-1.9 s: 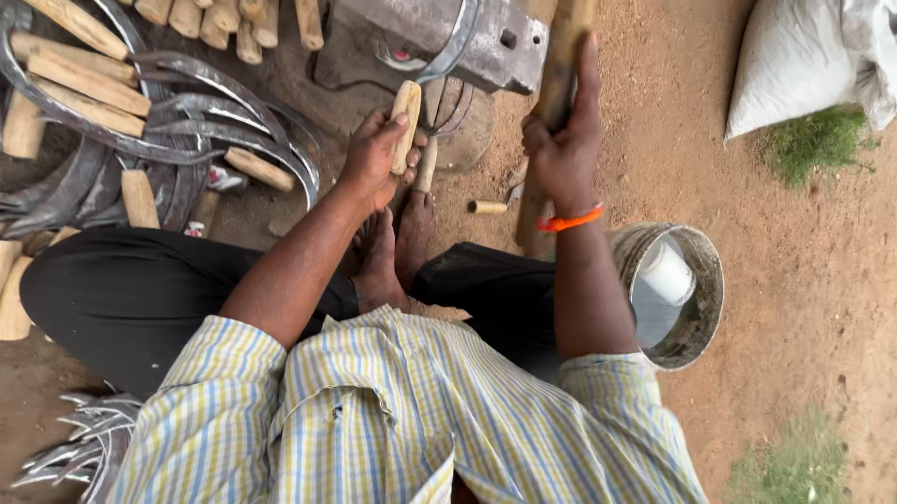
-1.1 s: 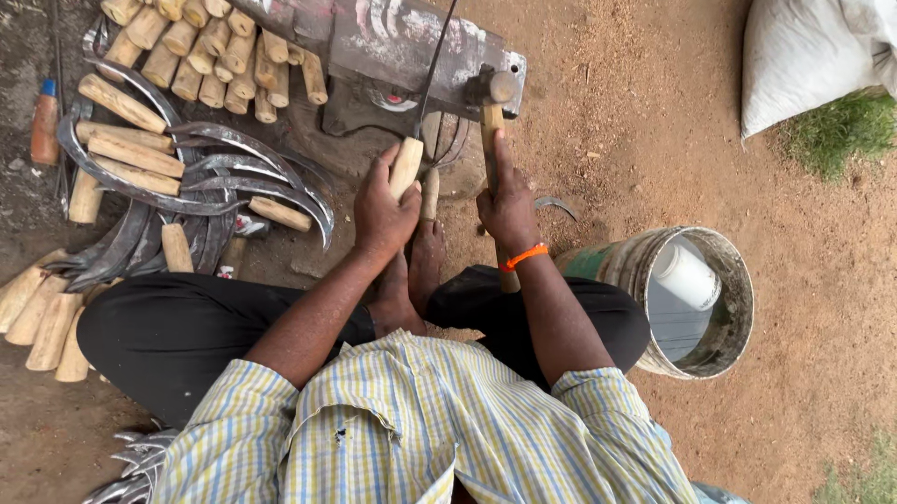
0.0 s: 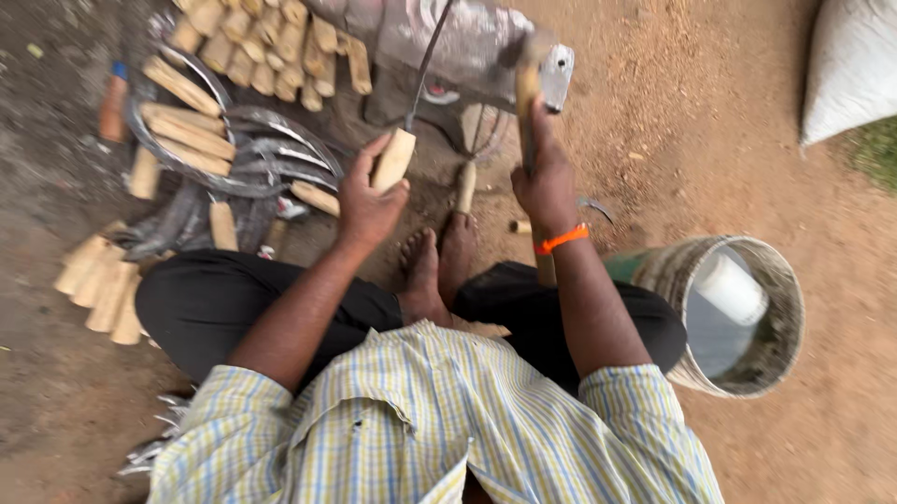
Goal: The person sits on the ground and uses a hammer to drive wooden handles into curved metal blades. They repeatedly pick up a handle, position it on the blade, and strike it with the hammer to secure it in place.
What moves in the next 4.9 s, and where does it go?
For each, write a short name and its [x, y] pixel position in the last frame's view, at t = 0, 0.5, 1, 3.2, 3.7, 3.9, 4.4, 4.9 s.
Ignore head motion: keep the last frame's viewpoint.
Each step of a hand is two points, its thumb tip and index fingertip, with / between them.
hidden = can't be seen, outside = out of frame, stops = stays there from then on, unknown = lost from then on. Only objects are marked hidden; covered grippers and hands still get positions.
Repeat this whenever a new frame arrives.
wooden-handled hammer: [531, 129] [513, 135] [529, 129] [543, 194] stops
sickle with wooden handle: [418, 91] [406, 73] [349, 120] outside hidden hidden hidden hidden
sickle with wooden handle: [238, 186] [238, 186] [238, 186] [238, 186] [238, 186] [238, 186] [238, 186] [287, 181]
left hand: [404, 182]/[388, 133] [411, 171]/[384, 127] [334, 219]/[340, 180] outside outside unknown
right hand: [526, 163]/[547, 94] [502, 177]/[520, 113] [519, 168]/[543, 98] unknown

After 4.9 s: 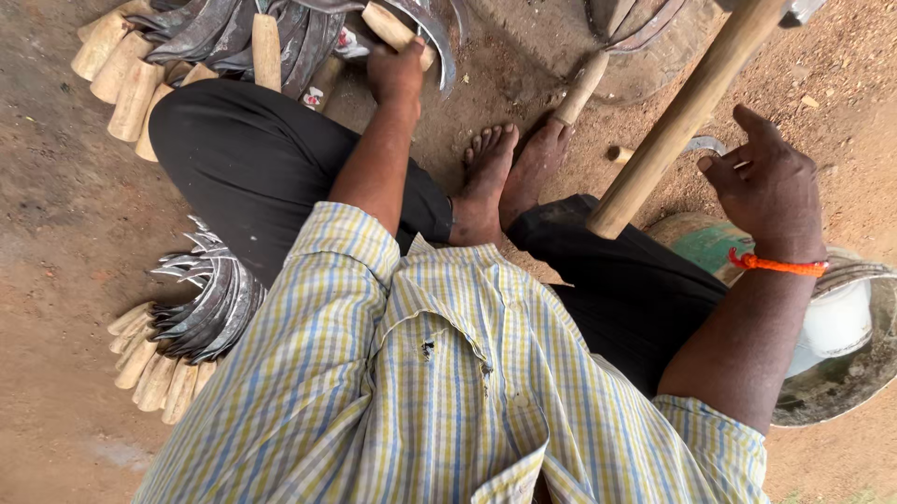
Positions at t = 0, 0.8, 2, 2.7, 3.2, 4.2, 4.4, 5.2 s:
wooden-handled hammer: [708, 81] [708, 81] [724, 52] [718, 79] [782, 90] [740, 104] [729, 103] outside
sickle with wooden handle: [357, 8] outside outside [760, 24] [696, 34] [811, 32] [817, 34] outside
left hand: [421, 24]/[398, 34] outside [465, 22]/outside [540, 71]/[539, 1] [553, 68]/outside [525, 26]/[595, 20] [524, 29]/[590, 25] outside
right hand: [702, 162]/[741, 117] [710, 151]/[752, 101] [659, 66]/[705, 25] [647, 84]/[697, 19] [685, 109]/[819, 22] [643, 141]/[745, 61] [637, 134]/[737, 55] [748, 90]/outside

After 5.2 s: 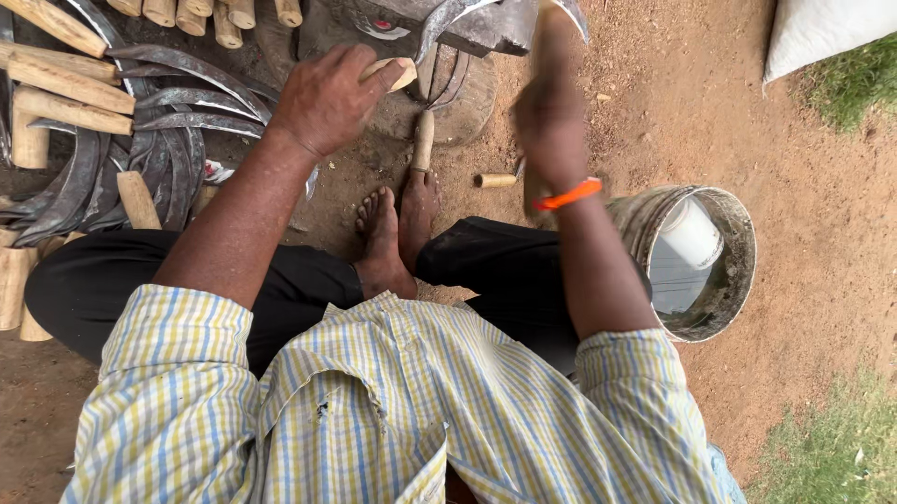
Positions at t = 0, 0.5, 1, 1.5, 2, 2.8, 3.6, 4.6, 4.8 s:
wooden-handled hammer: [544, 63] [539, 59] [507, 88] [518, 94] [547, 80] [531, 63] [554, 34] [527, 50] [634, 30]
sickle with wooden handle: [437, 20] [453, 12] [451, 9] outside outside [442, 10] [424, 23] [394, 41] [383, 51]
left hand: [368, 81]/[402, 63] [379, 68]/[415, 53] [380, 57]/[419, 40] [387, 45]/[416, 26] [379, 48]/[409, 26] [369, 88]/[397, 56] [359, 116]/[378, 82] [339, 139]/[356, 104] [332, 156]/[345, 115]
right hand: [528, 95]/[575, 9] [528, 89]/[557, 7] [512, 131]/[529, 45] [505, 136]/[540, 52] [532, 137]/[581, 45] [526, 112]/[544, 14] [543, 83]/[573, 1] [525, 104]/[536, 2] [593, 94]/outside

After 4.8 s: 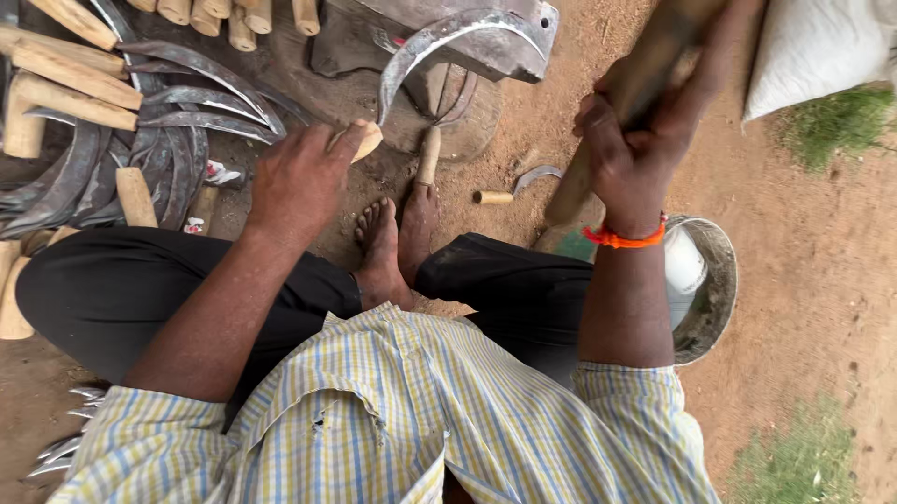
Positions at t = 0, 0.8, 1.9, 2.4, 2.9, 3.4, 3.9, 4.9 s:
wooden-handled hammer: [645, 70] [587, 73] [526, 79] [557, 83] [531, 99] [641, 69] [614, 75] [609, 82]
sickle with wooden handle: [398, 67] [374, 71] [338, 71] [323, 70] [327, 63] [448, 18] [452, 41] [452, 67]
left hand: [338, 166]/[355, 126] [323, 174]/[336, 132] [299, 179]/[302, 139] [288, 178]/[293, 138] [291, 178]/[299, 135] [414, 85]/[424, 81] [415, 108]/[420, 101] [410, 131]/[415, 123]
right hand: [600, 125]/[686, 46] [562, 133]/[598, 31] [536, 127]/[561, 37] [533, 132]/[569, 44] [526, 149]/[555, 72] [607, 146]/[682, 73] [581, 132]/[647, 48] [559, 127]/[624, 62]

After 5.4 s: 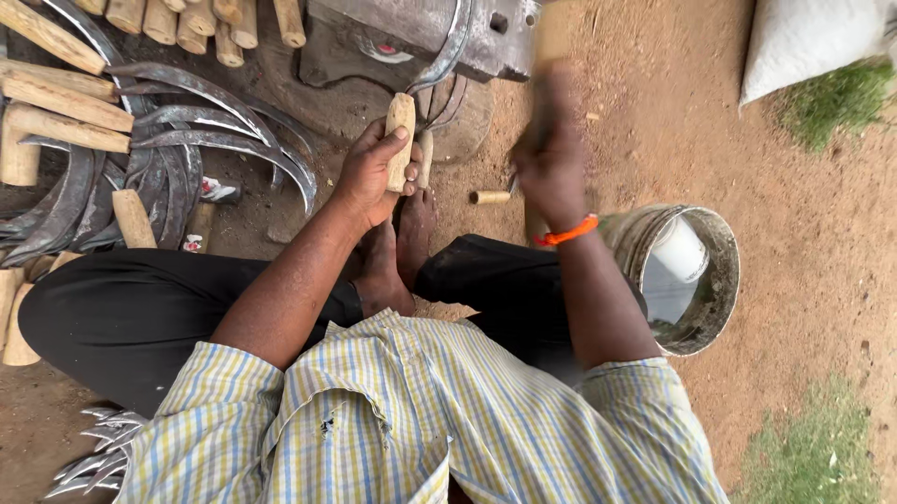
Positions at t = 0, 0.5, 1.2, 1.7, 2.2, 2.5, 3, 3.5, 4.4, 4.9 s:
wooden-handled hammer: [547, 84] [522, 95] [609, 79] [551, 63] [543, 62] [523, 75] [554, 66] [477, 108] [440, 106] [440, 106]
sickle with wooden handle: [443, 64] [440, 84] [441, 116] [440, 129] [441, 149] [441, 155] [433, 134] [374, 77] [336, 29] [347, 28]
left hand: [402, 132]/[408, 124] [392, 152]/[399, 142] [369, 188]/[382, 174] [356, 199]/[371, 188] [342, 212]/[360, 206] [340, 217]/[357, 203] [340, 206]/[356, 198] [307, 159]/[310, 135] [336, 149]/[304, 101] [343, 151]/[313, 103]
right hand: [535, 142]/[564, 57] [536, 140]/[564, 37] [571, 120]/[632, 52] [547, 126]/[569, 45] [536, 118]/[550, 23] [535, 124]/[555, 35] [536, 117]/[561, 24] [467, 153]/[497, 67] [610, 274]/[613, 282] [666, 207]/[666, 212]

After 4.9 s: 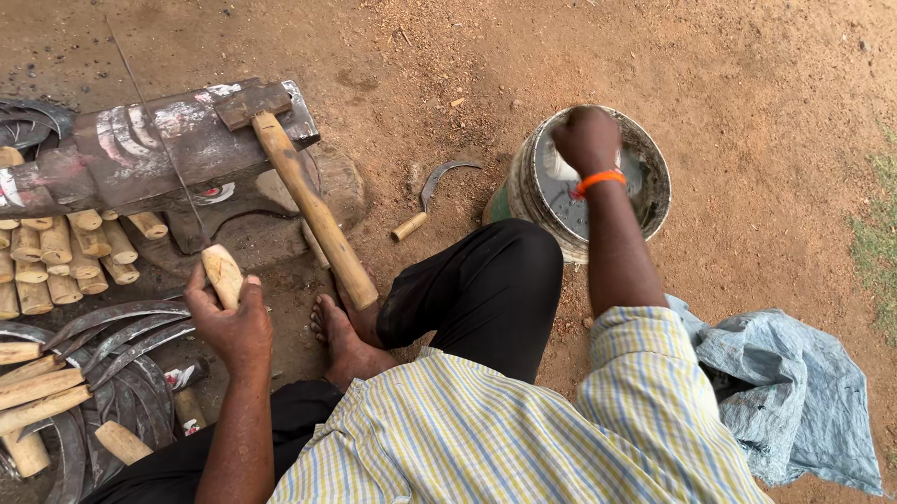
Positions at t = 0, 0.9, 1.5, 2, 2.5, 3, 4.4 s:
wooden-handled hammer: [301, 189] [328, 180] [346, 175] [334, 140] [320, 155] [321, 162] [447, 147]
sickle with wooden handle: [186, 193] [249, 222] [231, 174] [243, 230] [227, 203] [174, 188] outside
left hand: [252, 279]/[204, 261] [288, 255]/[242, 242] [289, 246]/[243, 226] [275, 313]/[262, 284] [280, 288]/[236, 260] [251, 255]/[200, 236] outside
right hand: [559, 125]/[563, 128] [341, 216]/[333, 154] [353, 208]/[343, 140] [370, 169]/[310, 107] [355, 186]/[305, 128] [362, 205]/[320, 146] [427, 136]/[424, 123]

